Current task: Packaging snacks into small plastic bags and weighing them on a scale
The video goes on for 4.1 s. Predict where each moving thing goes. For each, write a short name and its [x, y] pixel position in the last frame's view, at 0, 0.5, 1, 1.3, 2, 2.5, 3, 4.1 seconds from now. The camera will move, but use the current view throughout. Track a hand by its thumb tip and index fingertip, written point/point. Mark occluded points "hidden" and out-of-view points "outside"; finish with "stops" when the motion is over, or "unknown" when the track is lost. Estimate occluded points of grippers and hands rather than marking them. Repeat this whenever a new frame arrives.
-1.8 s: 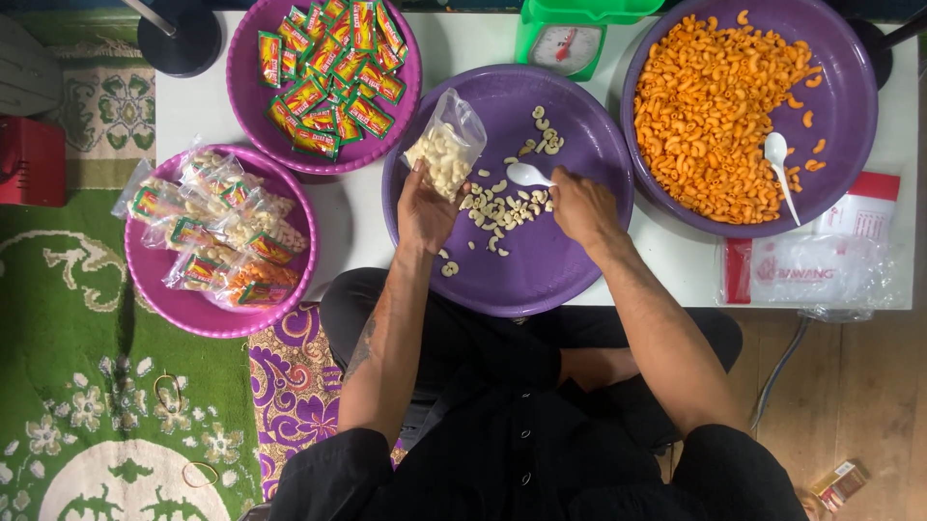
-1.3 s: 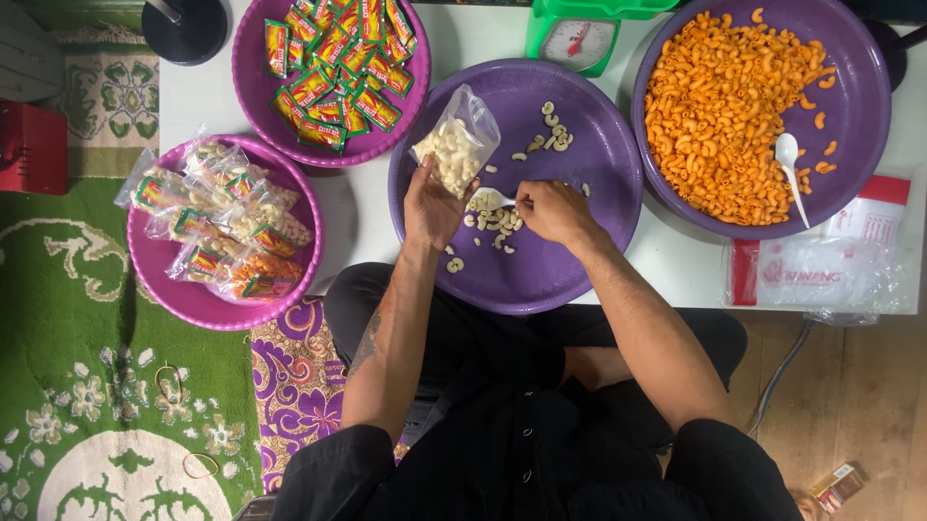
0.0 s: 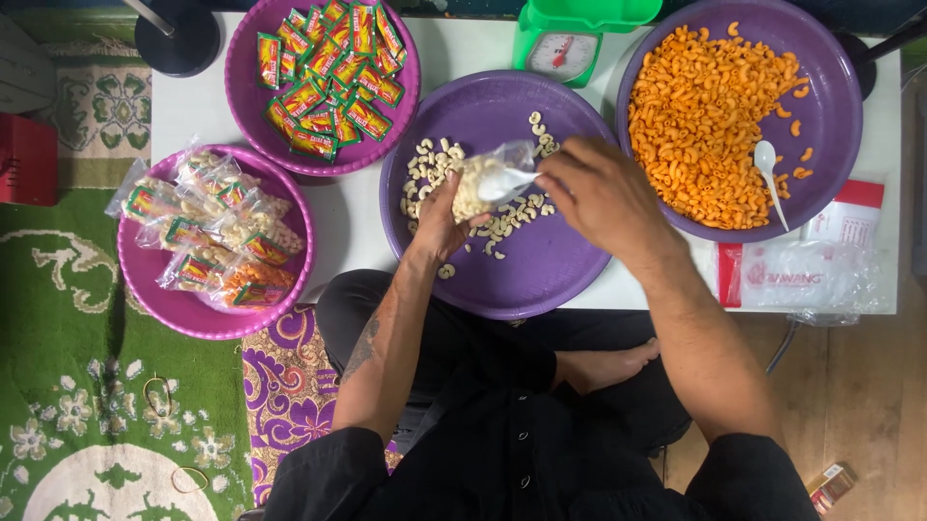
clear plastic bag of pale macaroni snacks: [485, 181] [492, 192] [494, 196] [467, 162] [460, 162] [472, 163] [489, 173] [492, 197]
white plastic spoon: [514, 179] [522, 194] [525, 179] [567, 203] [533, 227] [524, 227] [572, 163] [544, 176]
left hand: [454, 170]/[477, 176] [464, 172]/[488, 184] [460, 173]/[481, 180] [420, 158]/[457, 154] [414, 159]/[450, 152] [445, 171]/[456, 158] [474, 185]/[471, 171] [469, 180]/[491, 190]
right hand: [546, 181]/[544, 178] [543, 191]/[545, 190] [557, 181]/[558, 178] [590, 207]/[597, 206] [546, 234]/[550, 239] [543, 237]/[547, 241] [601, 177]/[605, 182] [575, 186]/[578, 180]

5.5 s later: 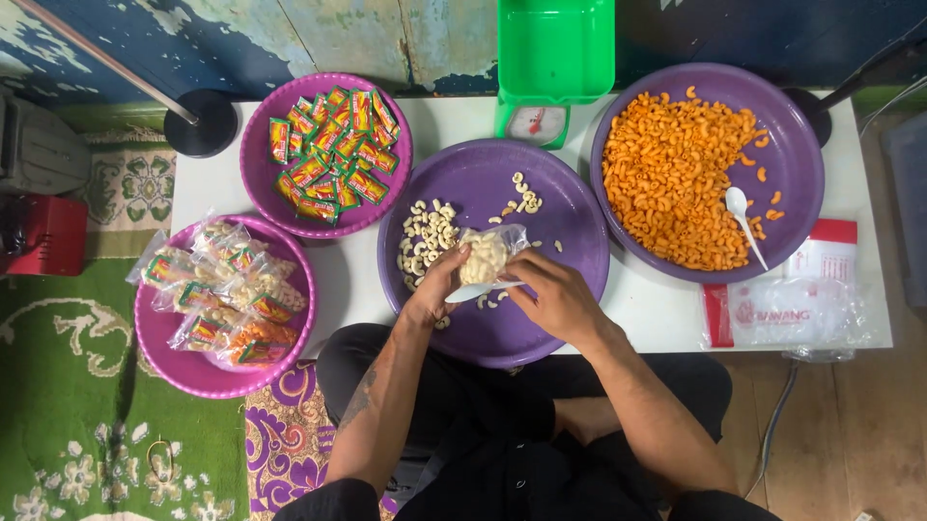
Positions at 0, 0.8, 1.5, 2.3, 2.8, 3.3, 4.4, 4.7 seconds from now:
clear plastic bag of pale macaroni snacks: [487, 256] [418, 201] [531, 264] [526, 275] [526, 290] [528, 295] [529, 274] [530, 284]
white plastic spoon: [485, 288] [511, 198] [564, 249] [557, 263] stops
left hand: [469, 246]/[480, 242] [401, 212]/[408, 227] [514, 287]/[510, 258] [529, 298]/[512, 273] [522, 326]/[514, 281] [519, 317]/[514, 290] [512, 296]/[495, 261] [509, 301]/[506, 273]
right hand: [502, 284]/[502, 279] [497, 238]/[506, 226] [548, 276]/[555, 258] [574, 277]/[576, 269] [533, 310]/[543, 281] [531, 315]/[540, 285] [528, 295]/[538, 261] [521, 308]/[530, 261]

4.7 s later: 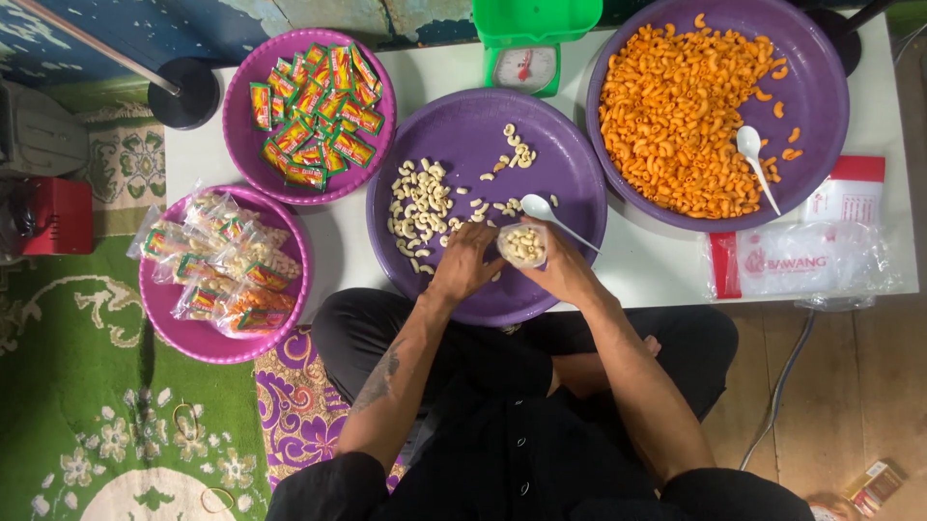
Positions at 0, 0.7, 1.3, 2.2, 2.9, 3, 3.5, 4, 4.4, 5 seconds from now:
clear plastic bag of pale macaroni snacks: [523, 245] [523, 238] [527, 227] [525, 245] [517, 241] [518, 235] [485, 225] [469, 224] [462, 215] [391, 192]
white plastic spoon: [550, 217] [550, 217] [550, 217] [550, 217] [550, 217] [550, 217] [550, 217] [550, 217] [550, 217] [508, 244]
left hand: [503, 263]/[500, 234] [504, 256]/[506, 230] [504, 227]/[502, 225] [505, 246]/[497, 234] [479, 234]/[485, 210] [467, 216]/[466, 203] [455, 220]/[477, 216] [446, 213]/[464, 207] [429, 205]/[456, 199] [362, 199]/[393, 186]
right hand: [514, 269]/[522, 220] [542, 240]/[552, 238] [554, 231]/[554, 225] [550, 240]/[551, 230] [515, 259]/[532, 229] [515, 255]/[538, 228] [484, 257]/[532, 212] [468, 245]/[488, 221] [504, 224]/[508, 211] [531, 266]/[528, 256]

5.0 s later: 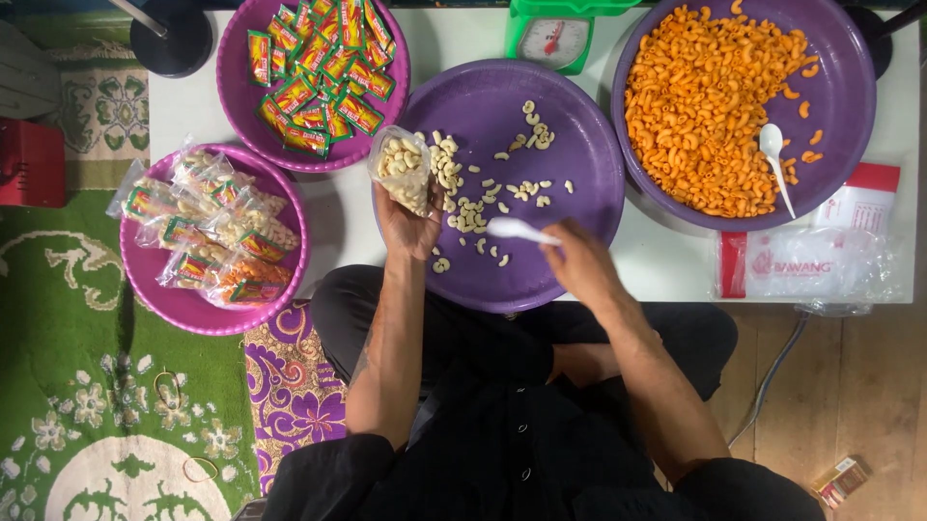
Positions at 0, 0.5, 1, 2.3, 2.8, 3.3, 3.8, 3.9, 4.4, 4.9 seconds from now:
clear plastic bag of pale macaroni snacks: [404, 166] [408, 169] [419, 167] [464, 176] [475, 188] [481, 195] [411, 168] [406, 166] [410, 167] [418, 168]
white plastic spoon: [523, 232] [488, 219] [516, 182] [545, 194] [503, 177] [503, 194] [537, 150] [534, 157] [491, 165] [481, 173]
left hand: [374, 172]/[406, 160] [374, 176]/[405, 161] [379, 176]/[410, 161] [444, 180]/[451, 176] [455, 184]/[465, 182] [458, 190]/[471, 188] [384, 179]/[413, 166] [379, 177]/[407, 167] [382, 174]/[409, 164] [389, 172]/[413, 163]
right hand: [544, 255]/[542, 244] [506, 242]/[507, 238] [529, 207]/[530, 207] [557, 213]/[555, 218] [527, 202]/[529, 198] [530, 206]/[530, 202] [559, 170]/[562, 171] [552, 172]/[557, 173] [508, 178]/[513, 181] [501, 185]/[503, 189]

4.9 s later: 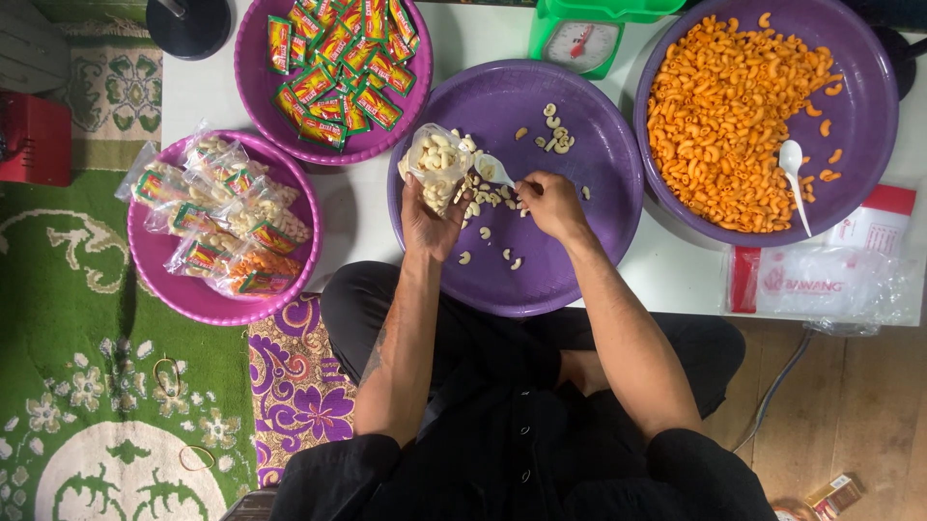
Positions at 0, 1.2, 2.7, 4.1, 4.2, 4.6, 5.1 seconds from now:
clear plastic bag of pale macaroni snacks: [437, 166] [495, 194] [423, 164] [440, 170] [441, 171] [447, 170] [482, 176]
white plastic spoon: [498, 174] [522, 185] [495, 220] [496, 157] [497, 158] [538, 168] [568, 160]
left hand: [408, 169]/[432, 161] [470, 185]/[489, 180] [387, 169]/[420, 160] [403, 170]/[433, 161] [403, 169]/[433, 159] [412, 168]/[438, 161] [449, 177]/[470, 168]
right hand: [518, 186]/[518, 190] [556, 201]/[554, 197] [520, 235]/[518, 232] [513, 165]/[513, 169] [514, 168]/[513, 172] [558, 183]/[554, 188] [592, 181]/[587, 187]

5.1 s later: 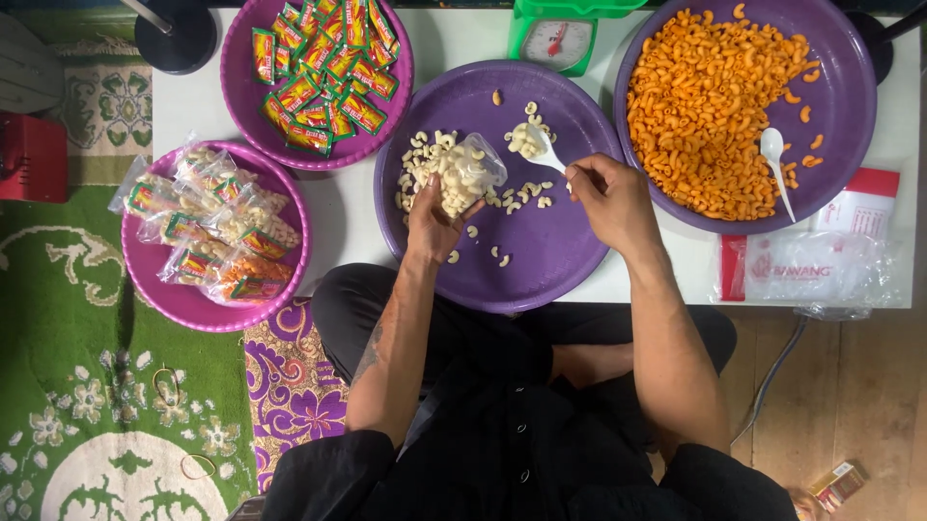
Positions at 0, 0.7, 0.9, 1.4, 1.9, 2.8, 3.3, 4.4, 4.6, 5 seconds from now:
clear plastic bag of pale macaroni snacks: [465, 174] [472, 187] [485, 200] [487, 201] [489, 207] [488, 204] [498, 190] [524, 218] stops
white plastic spoon: [546, 153] [518, 190] [509, 194] [512, 209] [516, 217] [513, 198] [568, 219] [588, 239] stops
left hand: [432, 175]/[453, 166] [443, 175]/[473, 176] [456, 178]/[486, 182] [465, 189]/[488, 188] [465, 196]/[487, 191] [463, 198]/[485, 194] [471, 193]/[483, 184] [513, 243]/[511, 202] stops
right hand: [570, 173]/[566, 179] [552, 203]/[549, 196] [533, 207]/[529, 199] [545, 217]/[540, 211] [545, 222]/[544, 220] [553, 208]/[549, 208] [589, 233]/[596, 230] [525, 238]/[539, 208] stops

